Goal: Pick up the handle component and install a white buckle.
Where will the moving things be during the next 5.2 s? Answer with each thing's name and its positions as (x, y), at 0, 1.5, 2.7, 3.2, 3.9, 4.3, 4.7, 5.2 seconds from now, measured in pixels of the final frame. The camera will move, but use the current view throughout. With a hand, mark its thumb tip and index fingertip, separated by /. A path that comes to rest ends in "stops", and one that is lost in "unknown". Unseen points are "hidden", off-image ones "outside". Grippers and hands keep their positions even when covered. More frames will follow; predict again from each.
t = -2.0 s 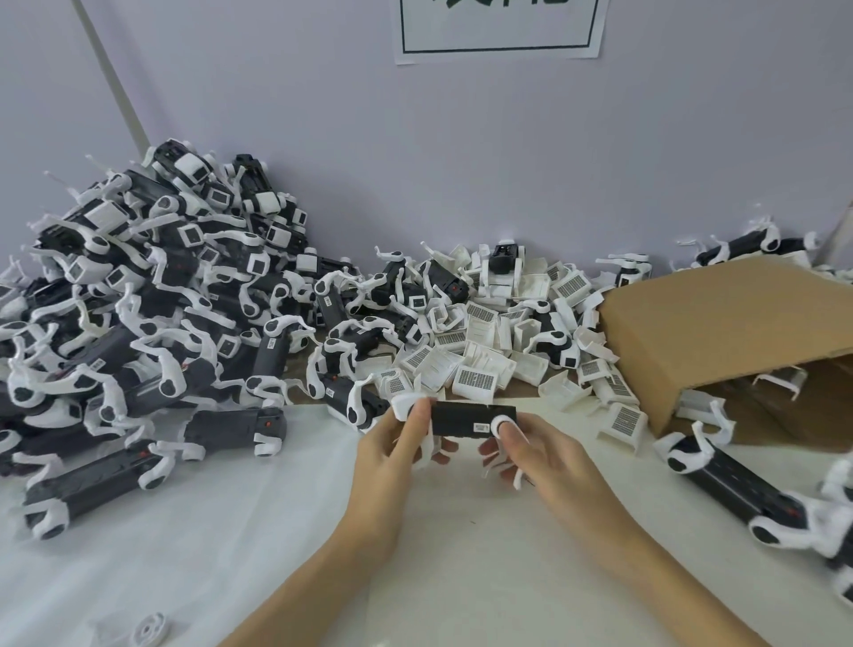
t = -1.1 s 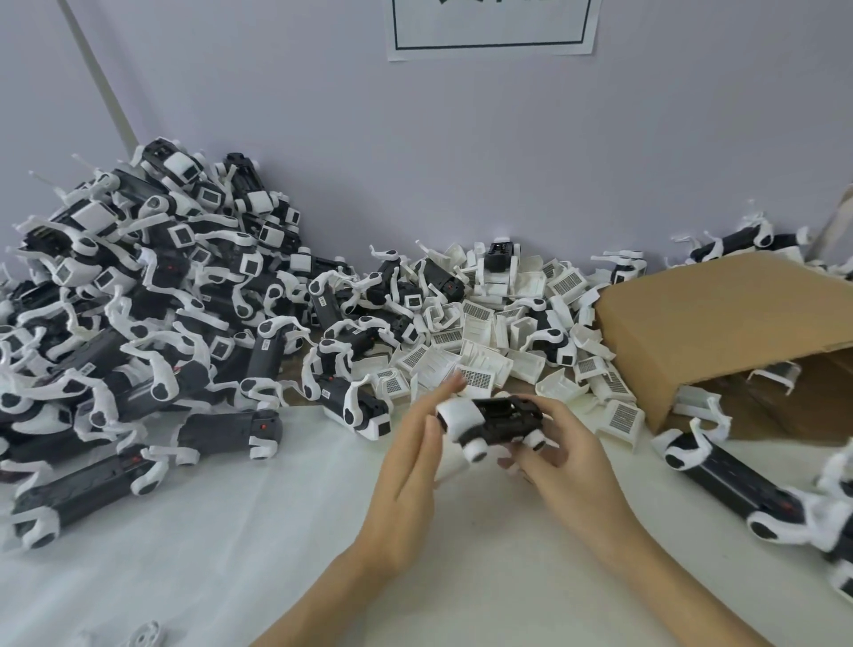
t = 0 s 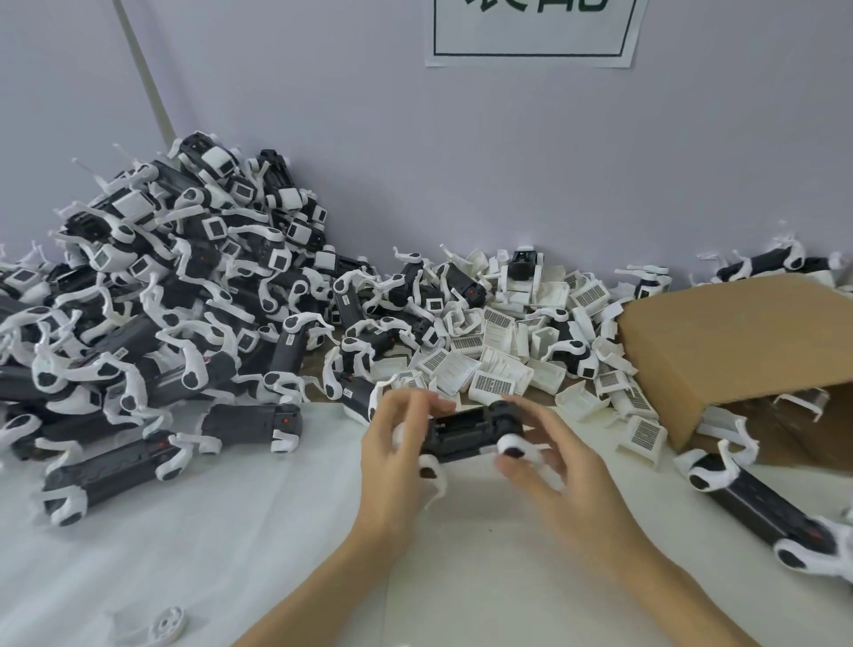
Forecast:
black handle component with white legs: (467, 434) (498, 451) (480, 449) (481, 450) (481, 444) (496, 434) (480, 433) (487, 427)
white vented buckle: (489, 387) (537, 393) (494, 442) (490, 443) (485, 452) (504, 426) (487, 418) (509, 418)
left hand: (429, 395)/(445, 406) (442, 395)/(458, 424) (461, 408)/(474, 421) (469, 421)/(466, 412) (472, 423)/(468, 399) (467, 419)/(456, 377) (476, 425)/(452, 395) (451, 403)/(470, 391)
right hand: (499, 457)/(502, 401) (553, 383)/(539, 371) (473, 468)/(473, 409) (507, 430)/(496, 384) (499, 454)/(493, 435) (524, 411)/(510, 414) (488, 453)/(485, 407) (499, 449)/(491, 402)

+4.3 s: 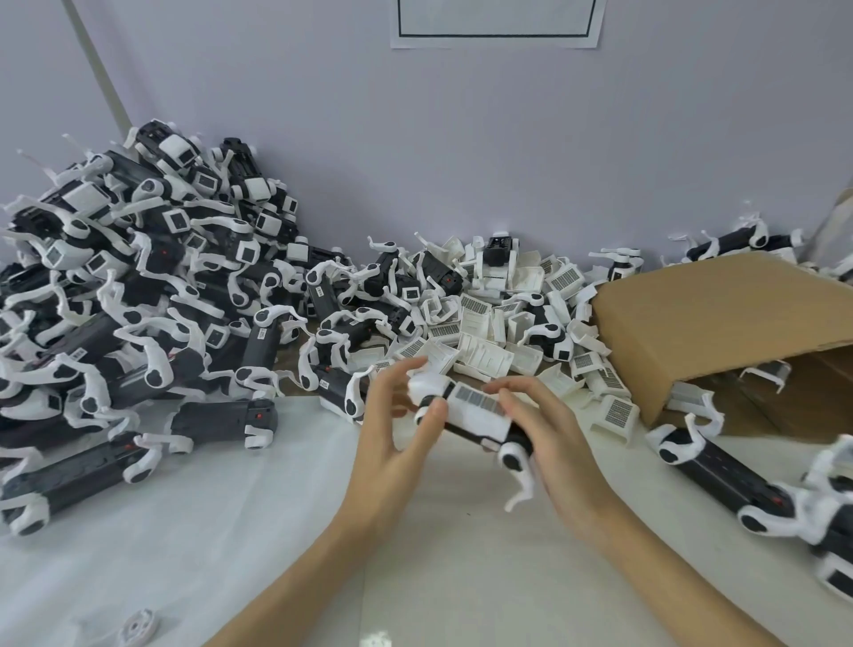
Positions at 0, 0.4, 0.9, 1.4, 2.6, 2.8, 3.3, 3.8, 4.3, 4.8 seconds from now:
black handle component with white legs: (469, 418) (454, 418) (461, 411) (453, 413) (467, 406) (662, 203) hidden hidden hidden hidden
white vented buckle: (477, 410) (461, 403) (483, 402) (461, 405) (470, 388) hidden hidden hidden hidden hidden
black handle component with white legs: (337, 388) (337, 388) (337, 388) (337, 388) (337, 388) (337, 388) (348, 389) (457, 426) (447, 416) (452, 401)
left hand: (439, 404)/(428, 364) (449, 410)/(425, 382) (423, 389)/(443, 377) (439, 396)/(429, 378) (398, 378)/(417, 370) (394, 387)/(421, 397) (362, 392)/(366, 380) (412, 397)/(429, 395) (424, 391)/(415, 385) (434, 401)/(423, 376)
right hand: (497, 394)/(484, 398) (463, 438)/(459, 392) (474, 433)/(465, 387) (459, 439)/(466, 381) (507, 388)/(493, 407) (663, 250)/(592, 261) (522, 375)/(491, 378) (476, 404)/(447, 390) (479, 397)/(451, 400) (506, 373)/(466, 377)

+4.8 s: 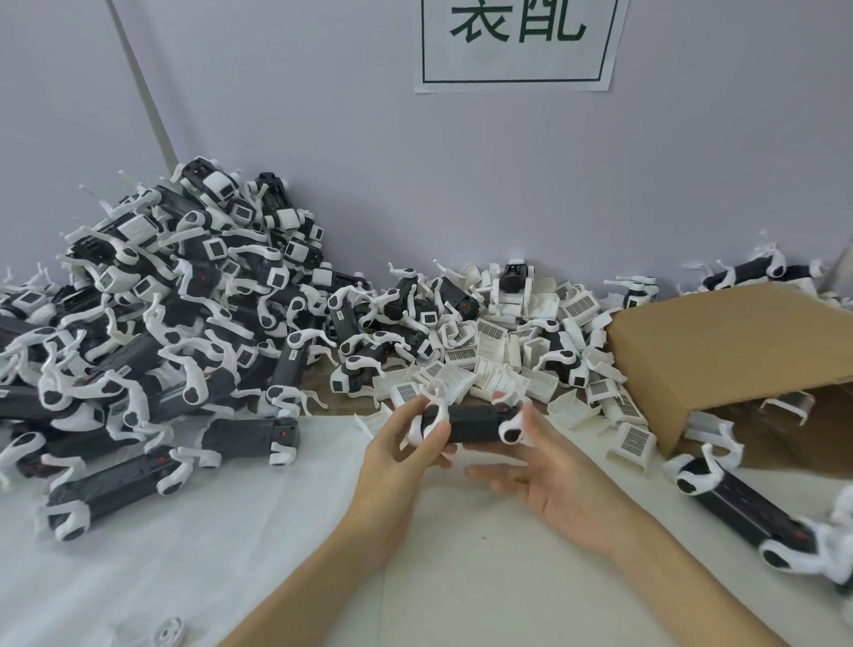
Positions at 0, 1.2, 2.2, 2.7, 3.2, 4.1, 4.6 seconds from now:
black handle component with white legs: (469, 424) (474, 435) (460, 432) (408, 479) (447, 439) (481, 440) (477, 449)
left hand: (452, 424)/(441, 399) (424, 405)/(454, 392) (399, 395)/(431, 392) (334, 390)/(382, 435) (411, 401)/(419, 421) (488, 460)/(456, 407) (431, 417)/(472, 421)
right hand: (522, 398)/(482, 401) (490, 460)/(473, 420) (484, 446)/(486, 391) (428, 517)/(422, 436) (463, 472)/(464, 397) (543, 388)/(498, 407) (522, 411)/(481, 455)

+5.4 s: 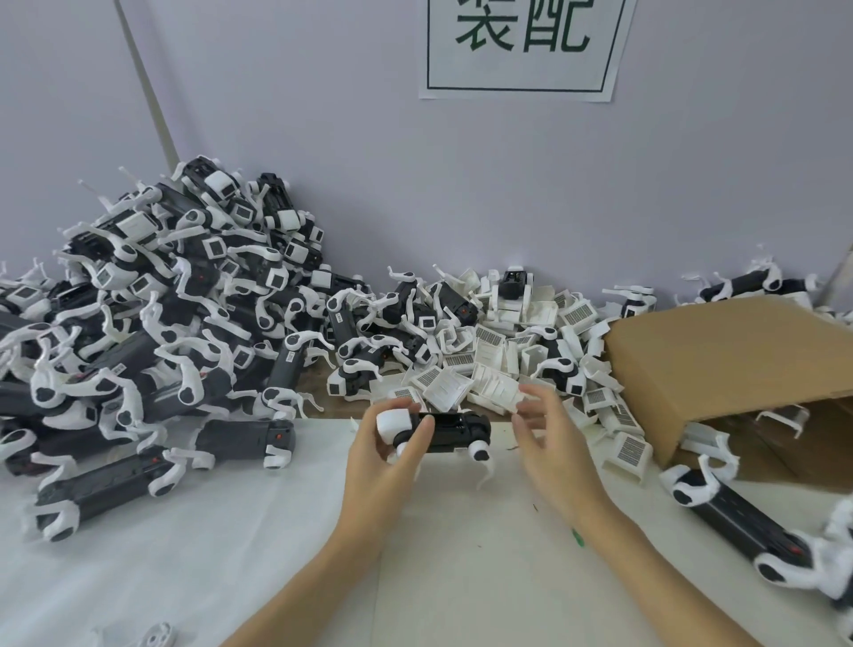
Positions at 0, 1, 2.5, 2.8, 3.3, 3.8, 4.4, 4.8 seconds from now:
black handle component with white legs: (437, 431) (447, 433) (457, 443) (466, 457) (463, 455) (463, 455) (470, 462) (472, 461)
white vented buckle: (497, 390) (540, 445) (463, 442) (469, 462) (474, 467) (477, 467) (482, 470) (485, 469)
left hand: (428, 422)/(415, 403) (431, 421)/(422, 416) (441, 429)/(436, 402) (451, 445)/(446, 405) (462, 454)/(449, 411) (465, 459)/(453, 419) stops
right hand: (517, 415)/(516, 387) (539, 410)/(524, 412) (484, 451)/(475, 422) (479, 463)/(469, 440) (480, 467)/(470, 440) (485, 467)/(470, 434) (473, 463)/(465, 433) (477, 461)/(468, 435)

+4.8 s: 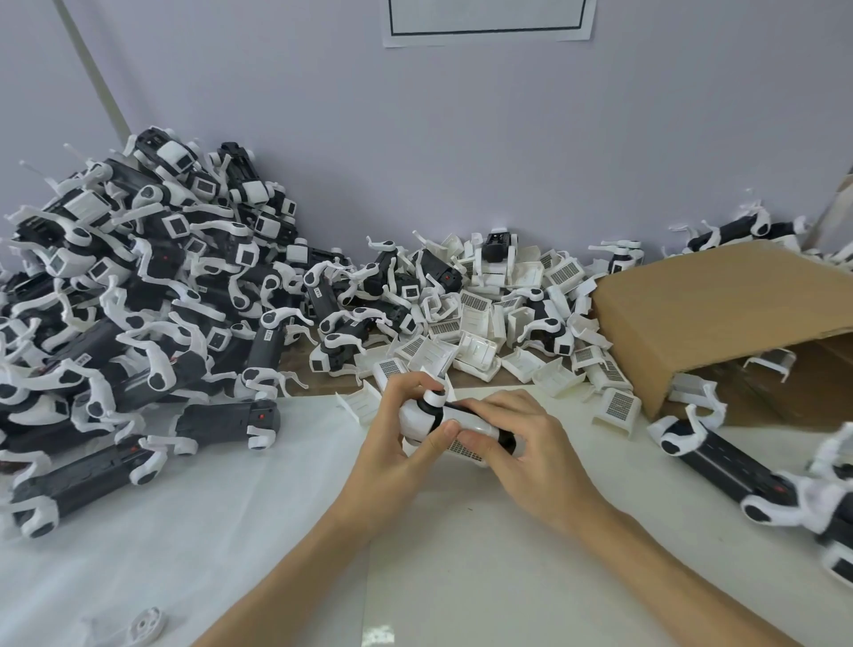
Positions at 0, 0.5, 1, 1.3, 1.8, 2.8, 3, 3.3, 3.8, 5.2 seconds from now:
white vented buckle: (467, 434) (469, 428) (490, 387) (471, 403) (442, 412) (458, 434) (452, 432) (462, 426) (475, 410) (468, 427)
left hand: (452, 421)/(439, 385) (456, 415)/(439, 382) (421, 388)/(429, 377) (425, 365)/(433, 397) (419, 359)/(419, 393) (446, 422)/(437, 397) (440, 422)/(430, 393) (448, 413)/(439, 373) (454, 430)/(454, 390) (446, 416)/(448, 376)
right hand: (462, 426)/(453, 401) (461, 422)/(456, 387) (481, 395)/(478, 363) (466, 408)/(462, 382) (447, 442)/(447, 390) (463, 431)/(462, 408) (459, 437)/(455, 402) (467, 423)/(474, 368) (502, 381)/(483, 370) (472, 414)/(472, 366)

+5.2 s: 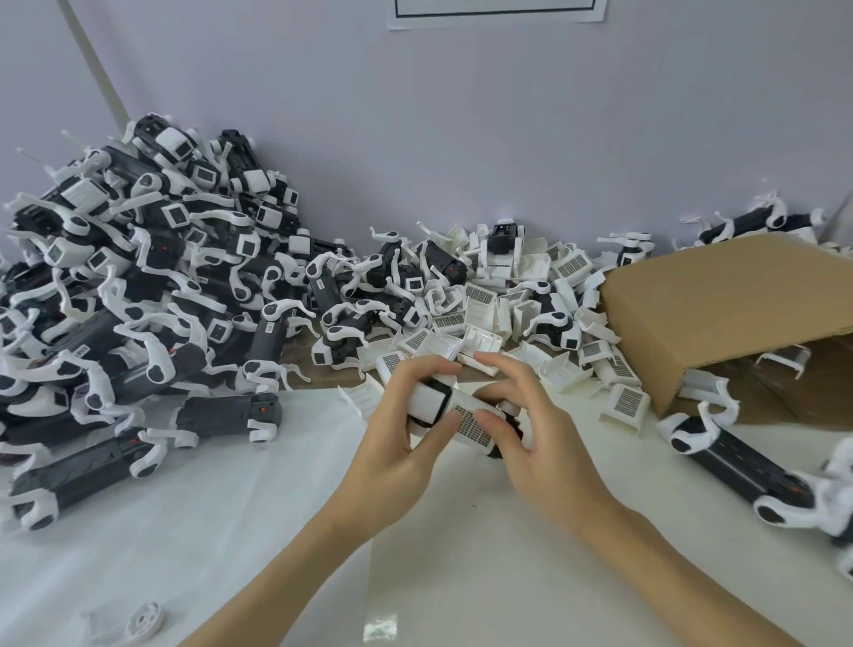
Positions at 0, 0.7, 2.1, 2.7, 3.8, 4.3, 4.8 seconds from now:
black handle component with white legs: (341, 340) (341, 340) (341, 340) (376, 326) (485, 400) (487, 396) (501, 407)
left hand: (450, 411)/(452, 371) (481, 402)/(475, 380) (396, 391)/(395, 364) (384, 342)/(384, 310) (436, 434)/(437, 360) (460, 416)/(438, 359) (476, 444)/(457, 382)
right hand: (477, 410)/(477, 361) (476, 439)/(450, 379) (540, 347)/(494, 361) (527, 353)/(492, 366) (519, 423)/(526, 370) (525, 422)/(529, 355) (567, 380)/(543, 370)

